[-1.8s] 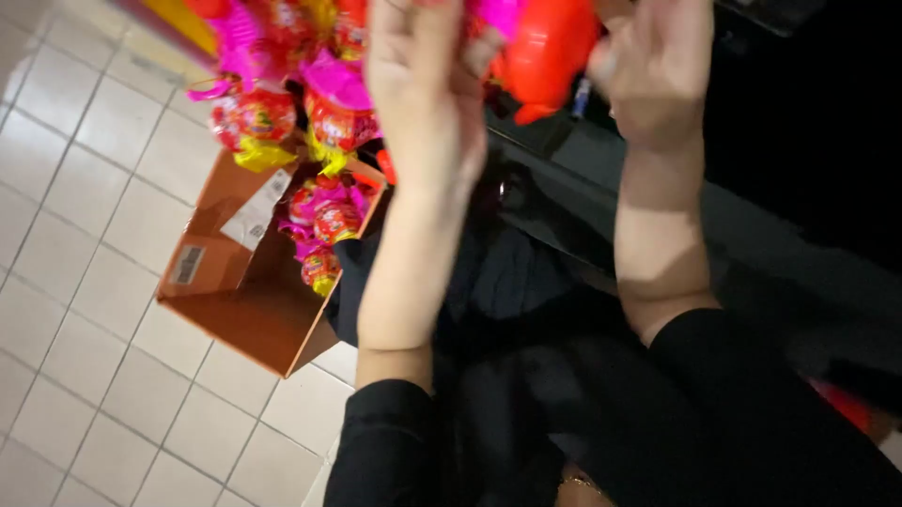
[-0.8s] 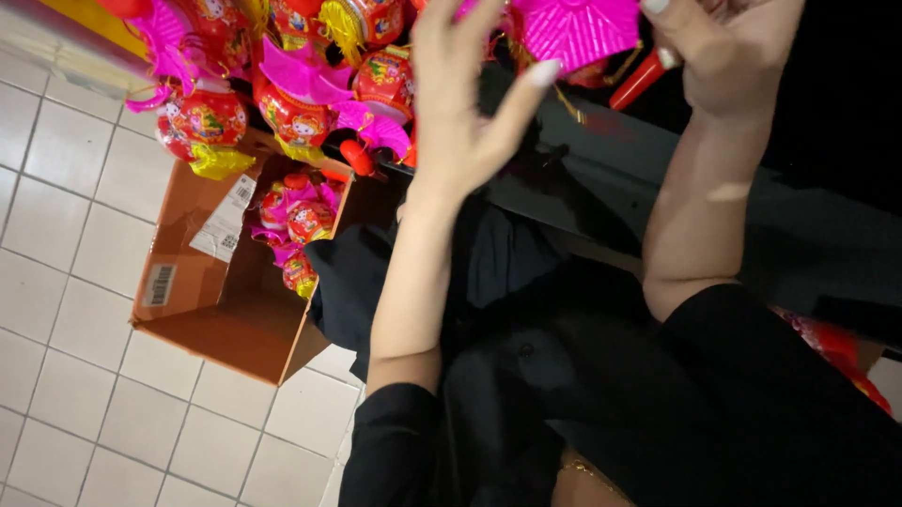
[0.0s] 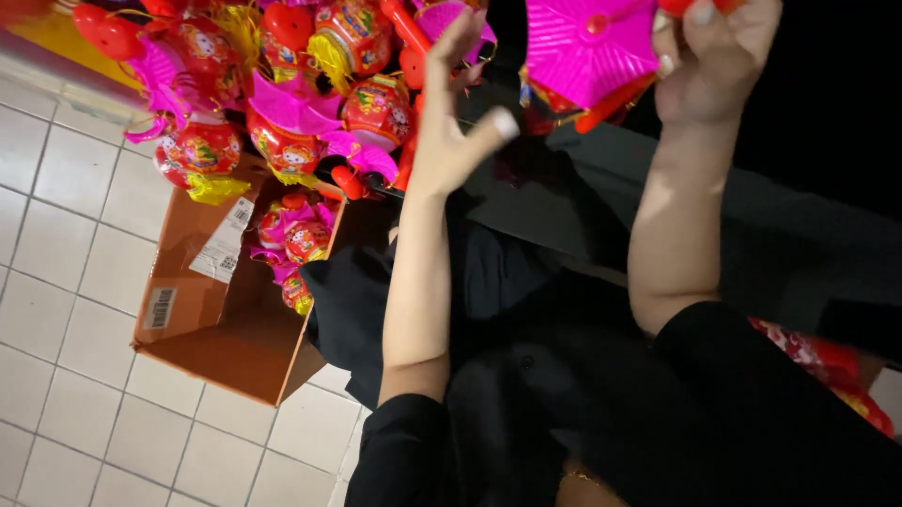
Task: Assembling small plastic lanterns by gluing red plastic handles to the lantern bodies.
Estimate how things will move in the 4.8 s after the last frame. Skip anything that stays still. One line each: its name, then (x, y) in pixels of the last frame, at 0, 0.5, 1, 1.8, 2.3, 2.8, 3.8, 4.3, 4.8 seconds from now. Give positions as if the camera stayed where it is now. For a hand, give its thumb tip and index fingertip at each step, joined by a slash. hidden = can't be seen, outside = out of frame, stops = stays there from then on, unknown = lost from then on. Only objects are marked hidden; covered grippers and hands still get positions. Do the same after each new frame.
red lantern with pink roof: (589, 59) (552, 90) (546, 99) (495, 90) (490, 96) (503, 92) (551, 136) (521, 112) (496, 102)
red plastic tube handle: (613, 104) (607, 107) (601, 110) (570, 129) (534, 108) (553, 119) (591, 196) (602, 165) (616, 123)
left hand: (512, 119)/(466, 19) (574, 140)/(531, 61) (572, 155)/(557, 133) (544, 127)/(525, 102) (522, 127)/(496, 134) (491, 119)/(489, 112) (548, 184)/(535, 143) (551, 179)/(535, 156) (540, 158)/(531, 118)

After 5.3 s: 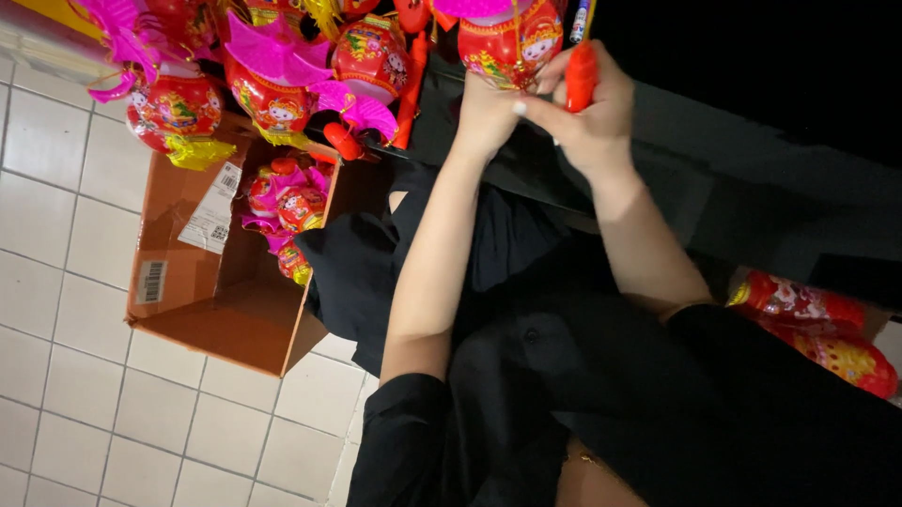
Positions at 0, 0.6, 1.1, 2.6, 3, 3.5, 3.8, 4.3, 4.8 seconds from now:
red lantern with pink roof: (510, 39) (531, 59) (515, 82) (466, 71) stops
red plastic tube handle: (581, 77) (637, 59) (593, 103) (602, 77) (601, 77) (588, 68) (603, 62) (601, 56) (596, 57)
left hand: (558, 87)/(545, 51) (568, 117)/(558, 70) (544, 138)/(518, 150) (606, 55)/(607, 38) (607, 63)/(604, 42) (577, 52)/(581, 30) (581, 54)/(579, 30) (568, 47)/(573, 22) (565, 47)/(569, 24)
right hand: (517, 101)/(551, 82) (598, 59)/outside (554, 94)/(552, 64) (607, 73)/(596, 84) (607, 72)/(595, 89) (607, 79)/(581, 93) (606, 83)/(613, 62) (624, 79)/(640, 75) (614, 80)/(636, 71)

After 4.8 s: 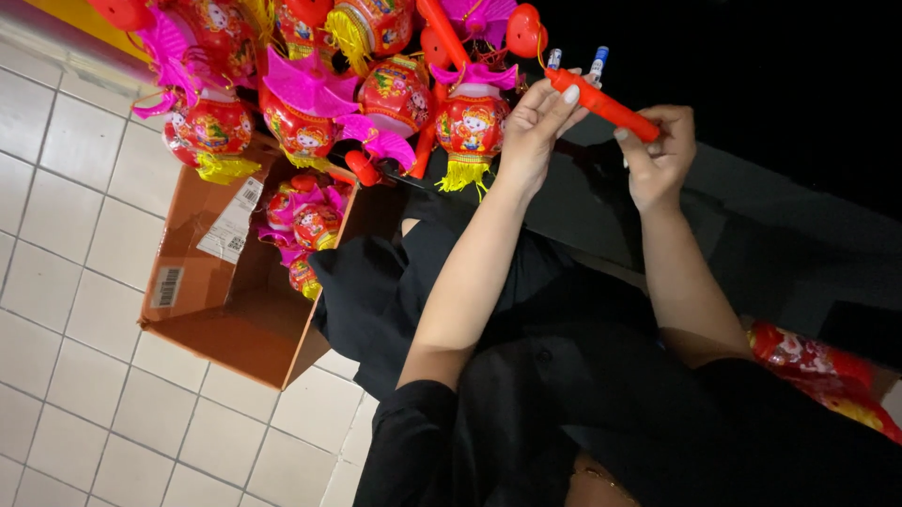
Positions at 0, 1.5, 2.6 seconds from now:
red plastic tube handle: (603, 106) (605, 112) (576, 117)
left hand: (573, 96)/(579, 75) (580, 91)/(579, 79) (577, 110)/(553, 99)
right hand: (620, 128)/(642, 120) (617, 124)/(625, 113) (590, 151)/(589, 121)

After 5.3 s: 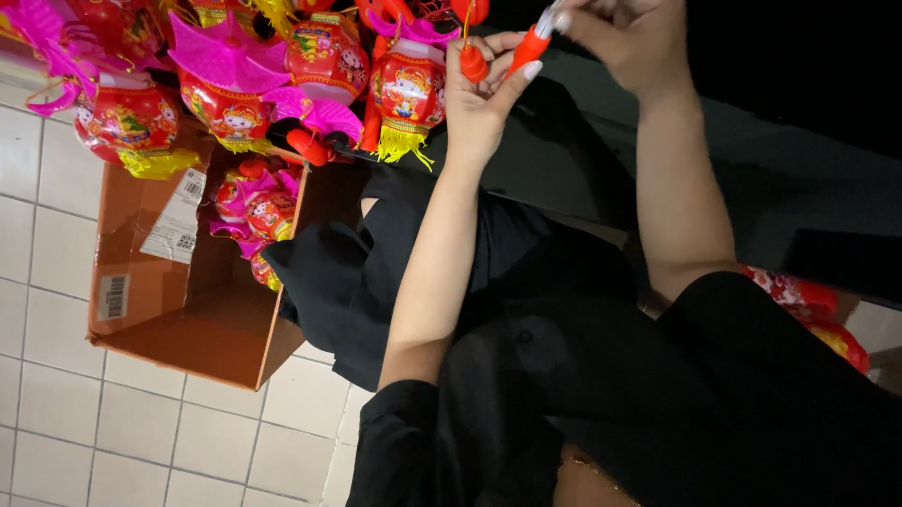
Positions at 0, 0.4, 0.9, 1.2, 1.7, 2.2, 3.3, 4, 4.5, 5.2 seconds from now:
red lantern with pink roof: (410, 87) (410, 87) (410, 87) (410, 87) (410, 87) (410, 87) (410, 87) (410, 87) (410, 87) (452, 75)
red plastic tube handle: (526, 56) (550, 43) (547, 58) (548, 54) (547, 62) (555, 57) (549, 74) (555, 64) (592, 68) (599, 44)
blue and white battery: (545, 21) (567, 7) (521, 22) hidden hidden hidden hidden hidden hidden hidden
left hand: (532, 72)/(491, 61) (548, 50)/(518, 39) (503, 15)/outside (519, 26)/(524, 1) (520, 31)/(530, 6) (530, 36)/(549, 5) (525, 40)/(547, 9) (541, 49)/(561, 20) (492, 61)/(461, 16) (491, 80)/(406, 31)
right hand: (560, 16)/(564, 20) (521, 83)/(524, 47) (560, 78)/(558, 45) (555, 82)/(567, 49) (556, 91)/(571, 62) (565, 87)/(577, 87) (571, 62)/(544, 71) (543, 80)/(559, 56) (595, 67)/(574, 64) (613, 37)/(581, 68)

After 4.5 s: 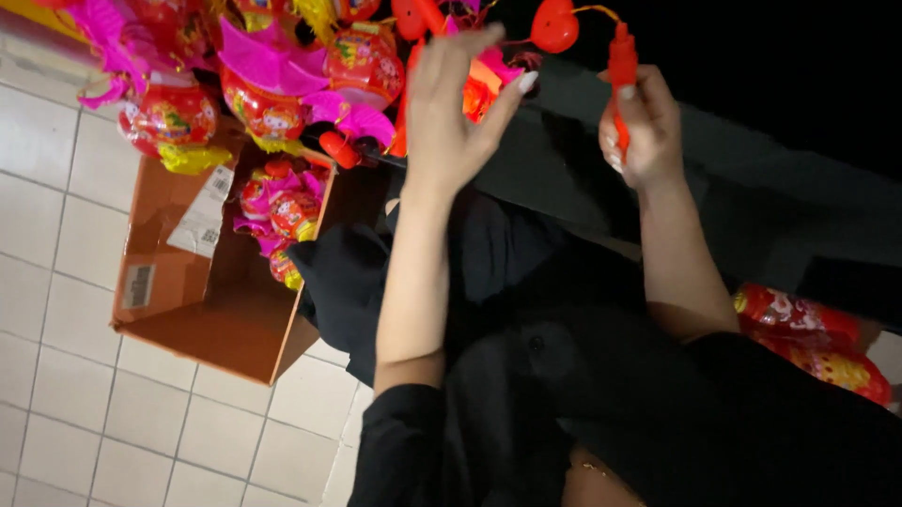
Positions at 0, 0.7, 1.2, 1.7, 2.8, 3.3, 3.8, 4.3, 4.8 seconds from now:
red lantern with pink roof: (476, 90) (487, 88) (499, 95) (540, 105) (501, 92) (505, 98) (515, 52) (561, 67) (546, 87)
red plastic tube handle: (622, 87) (628, 64) (604, 70) (590, 77) (590, 75) (598, 77) (620, 68) (650, 81) (619, 81)
left hand: (528, 77)/(501, 33) (523, 95)/(440, 45) (492, 104)/(477, 53) (562, 148)/(519, 77) (536, 119)/(487, 66) (532, 113)/(496, 66) (487, 82)/(481, 21) (541, 154)/(491, 25) (525, 134)/(503, 40)
right hand: (626, 87)/(604, 83) (643, 58)/(609, 86) (621, 59)/(582, 57) (572, 93)/(566, 83) (598, 64)/(573, 50) (609, 61)/(578, 57) (633, 55)/(607, 40) (648, 103)/(655, 36) (624, 71)/(617, 52)

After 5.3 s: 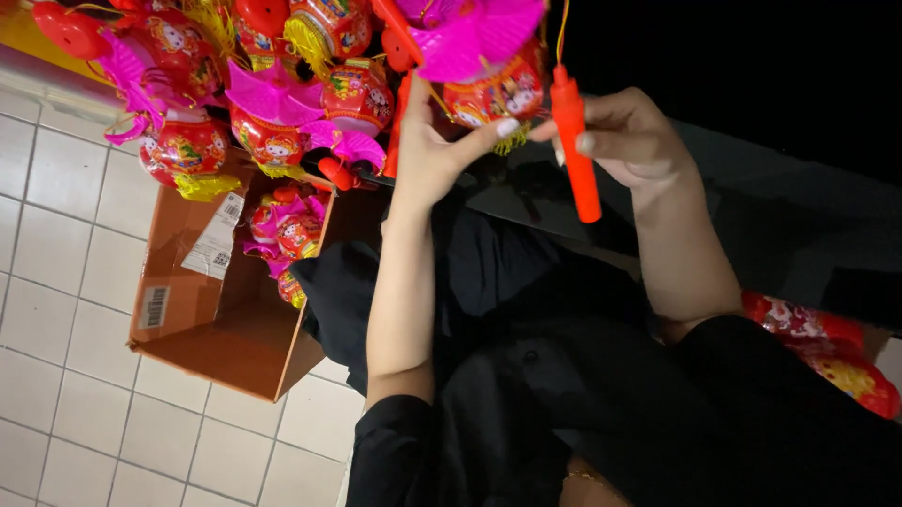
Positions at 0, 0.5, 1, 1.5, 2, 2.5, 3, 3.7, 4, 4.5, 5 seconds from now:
red lantern with pink roof: (489, 73) (493, 98) (495, 104) (489, 104) (489, 132) (495, 151) (485, 127) (504, 97) (503, 102) (505, 100) (509, 86)
red plastic tube handle: (575, 145) (596, 90) (589, 98) (577, 110) (582, 104) (567, 124) (567, 128) (560, 86) (556, 87) (557, 86) (560, 77)
left hand: (506, 125)/(459, 62) (490, 132)/(469, 78) (497, 149)/(472, 79) (501, 160)/(466, 78) (475, 168)/(457, 134) (465, 155)/(471, 165) (496, 182)/(472, 121) (486, 126)/(484, 78) (498, 113)/(489, 79) (461, 46)/(472, 57) (498, 72)/(486, 59)
right hand: (576, 139)/(541, 130) (605, 67)/(574, 81) (592, 90)/(567, 86) (575, 120)/(564, 88) (575, 142)/(576, 131) (559, 163)/(554, 163) (572, 125)/(557, 105) (571, 62)/(537, 64) (568, 63)/(533, 65) (569, 61)/(533, 67) (575, 50)/(538, 54)

